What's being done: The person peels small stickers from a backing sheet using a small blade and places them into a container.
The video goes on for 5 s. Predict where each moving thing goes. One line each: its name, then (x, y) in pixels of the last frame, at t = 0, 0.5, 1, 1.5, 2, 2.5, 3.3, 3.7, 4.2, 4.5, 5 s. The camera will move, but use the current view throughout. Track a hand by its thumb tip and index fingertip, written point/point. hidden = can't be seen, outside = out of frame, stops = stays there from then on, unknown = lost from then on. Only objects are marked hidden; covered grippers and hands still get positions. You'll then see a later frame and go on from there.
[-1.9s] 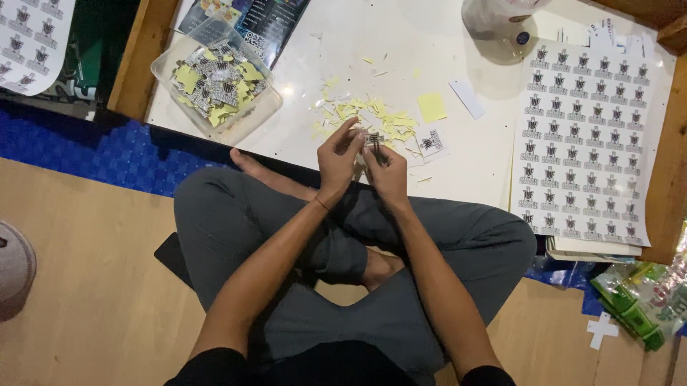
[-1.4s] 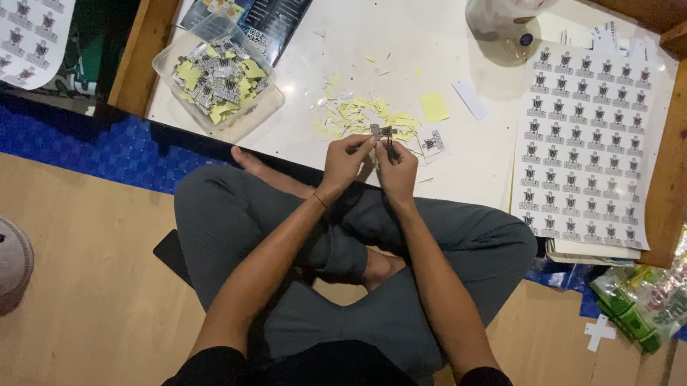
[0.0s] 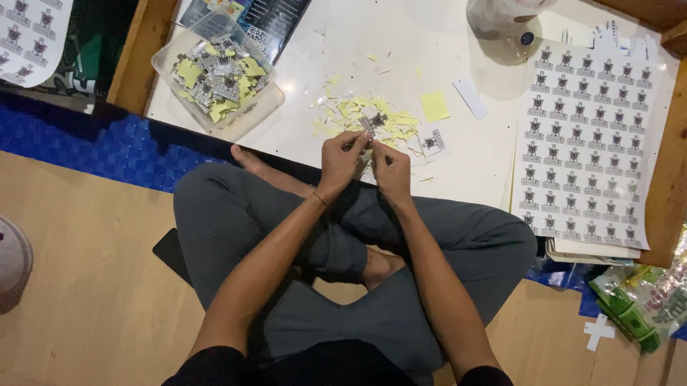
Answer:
small black-and-white logo sticker: (372, 121) (373, 122) (382, 132) (386, 130) (379, 123) (380, 124) (383, 127) (384, 131) (385, 133) (381, 126) (378, 125)
small black blade tool: (376, 147) (376, 147) (395, 143) (399, 144) (398, 146) (384, 148) (383, 148) (383, 150) (385, 151) (382, 147) (379, 146)
right hand: (377, 140)/(375, 170) (378, 140)/(371, 166) (382, 141)/(380, 149) (385, 139)/(383, 146) (396, 140)/(385, 137) (384, 141)/(379, 156) (385, 141)/(378, 154) (384, 143)/(380, 156) (385, 148)/(379, 148) (385, 145)/(378, 148) (383, 143)/(374, 156)

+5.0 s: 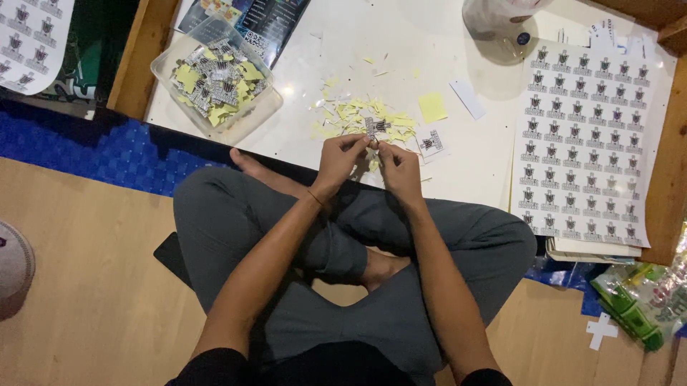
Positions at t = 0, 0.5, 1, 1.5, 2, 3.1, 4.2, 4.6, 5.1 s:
small black-and-white logo sticker: (376, 127) (385, 134) (366, 137) (368, 139) (369, 141) (367, 141) (367, 140) (366, 136) (368, 141)
small black blade tool: (377, 147) (405, 145) (388, 144) (382, 150) stops
left hand: (368, 139)/(368, 137) (376, 144)/(377, 141) (369, 136)/(367, 148) (369, 136)/(366, 150) (369, 135)/(367, 150) (372, 140)/(361, 150) (371, 140)/(363, 149) (366, 134)/(364, 143) (366, 138)/(366, 150)
right hand: (380, 145)/(372, 157) (395, 137)/(394, 138) (384, 135)/(376, 147) (383, 139)/(378, 166) (386, 140)/(377, 166) (377, 150)/(376, 159) (378, 150)/(374, 154) (380, 143)/(370, 153) (384, 144)/(368, 156)

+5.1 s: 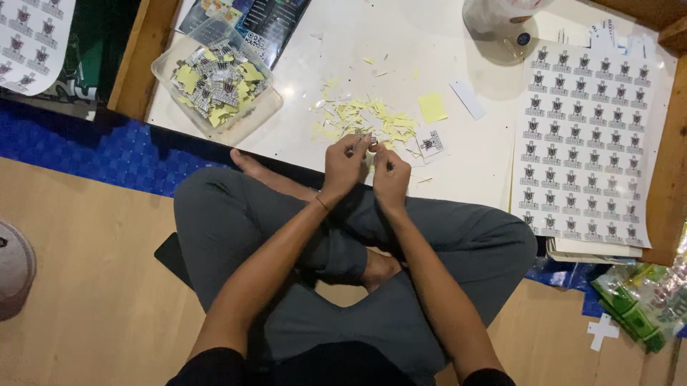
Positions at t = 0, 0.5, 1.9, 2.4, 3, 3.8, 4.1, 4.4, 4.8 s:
right hand: (384, 145)/(368, 157) (382, 148)/(371, 166) (379, 149)/(369, 170) (385, 149)/(372, 172) (380, 149)/(372, 171) (379, 145)/(373, 168) (383, 141)/(370, 154) (384, 142)/(370, 152) (379, 143)/(373, 166)

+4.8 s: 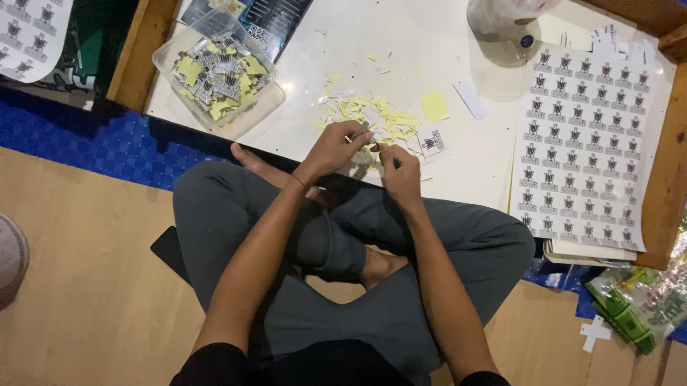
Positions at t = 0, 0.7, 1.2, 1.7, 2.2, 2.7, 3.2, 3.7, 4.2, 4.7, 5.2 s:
small black blade tool: (382, 147) (380, 152) (381, 149) (386, 150) (400, 151) (399, 151) (398, 150) (411, 152) (406, 151) (388, 158) (401, 148)
left hand: (371, 133)/(368, 141) (373, 135)/(362, 148) (372, 132)/(367, 142) (375, 136)/(364, 148) (375, 129)/(365, 147) (376, 136)/(371, 152) (377, 142)/(372, 156) (382, 136)/(377, 153) (385, 138)/(379, 150) (376, 131)/(374, 132) (379, 132)/(376, 134)
right hand: (382, 142)/(376, 164) (376, 150)/(375, 153) (380, 145)/(372, 151) (381, 145)/(382, 151) (386, 140)/(383, 138) (383, 143)/(382, 139) (385, 145)/(384, 142) (393, 130)/(390, 140) (384, 138)/(386, 141) (363, 160)/(370, 161) (384, 141)/(383, 146)

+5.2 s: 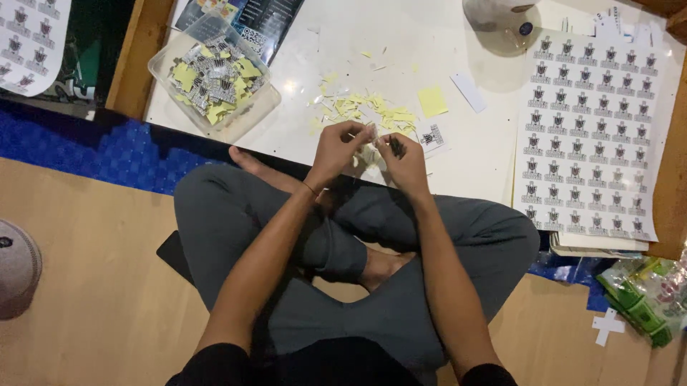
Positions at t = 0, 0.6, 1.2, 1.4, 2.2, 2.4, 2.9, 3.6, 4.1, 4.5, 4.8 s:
small black-and-white logo sticker: (372, 134) (363, 122) (361, 124) (361, 124) (360, 121) (361, 121) (363, 124) (362, 123) (362, 126) stops
small black blade tool: (395, 146) (376, 140) (374, 141) (373, 142) (373, 140) (374, 140) (376, 144) (377, 141) (374, 145) stops
left hand: (373, 131)/(371, 134) (365, 131)/(364, 137) (365, 130)/(364, 149) (363, 130)/(362, 147) (360, 129)/(361, 142) (365, 129)/(363, 142) (364, 131)/(362, 140) (363, 129)/(362, 143) stops
right hand: (378, 141)/(377, 145) (381, 137)/(364, 146) (379, 137)/(366, 147) (376, 136)/(363, 144) (376, 136)/(365, 139) (377, 136)/(367, 143) (376, 138)/(366, 146) (376, 139)/(369, 143) (381, 142)/(366, 152) (378, 144)/(364, 155) (378, 141)/(365, 144)

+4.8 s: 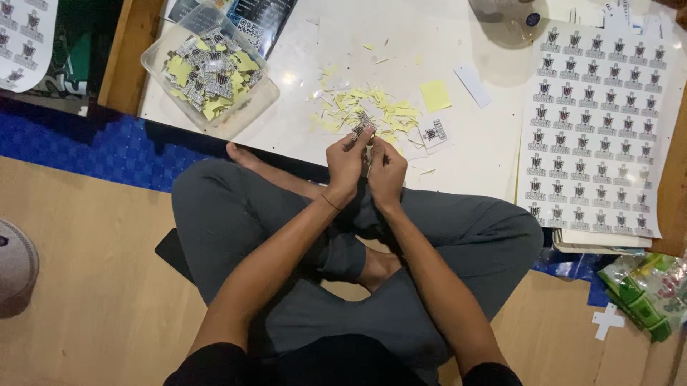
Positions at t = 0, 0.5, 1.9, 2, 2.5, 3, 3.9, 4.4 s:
small black-and-white logo sticker: (363, 124) (362, 124) (379, 116) (379, 116) (384, 121) (391, 118) (392, 120) (386, 123)
small black blade tool: (374, 144) (373, 143) (416, 140) (416, 140) (415, 141) (422, 138) (425, 140) (418, 141)
left hand: (366, 130)/(367, 140) (367, 130)/(369, 141) (369, 119)/(370, 120) (368, 119)/(371, 120) (373, 122)/(375, 123) (364, 115)/(368, 112) (379, 127)/(381, 124) (380, 128)/(385, 137)
right hand: (381, 137)/(368, 139) (382, 137)/(367, 156) (404, 131)/(403, 111) (401, 128)/(393, 123) (395, 126)/(392, 129) (404, 124)/(401, 125) (406, 123)/(403, 120) (400, 123)/(396, 124)

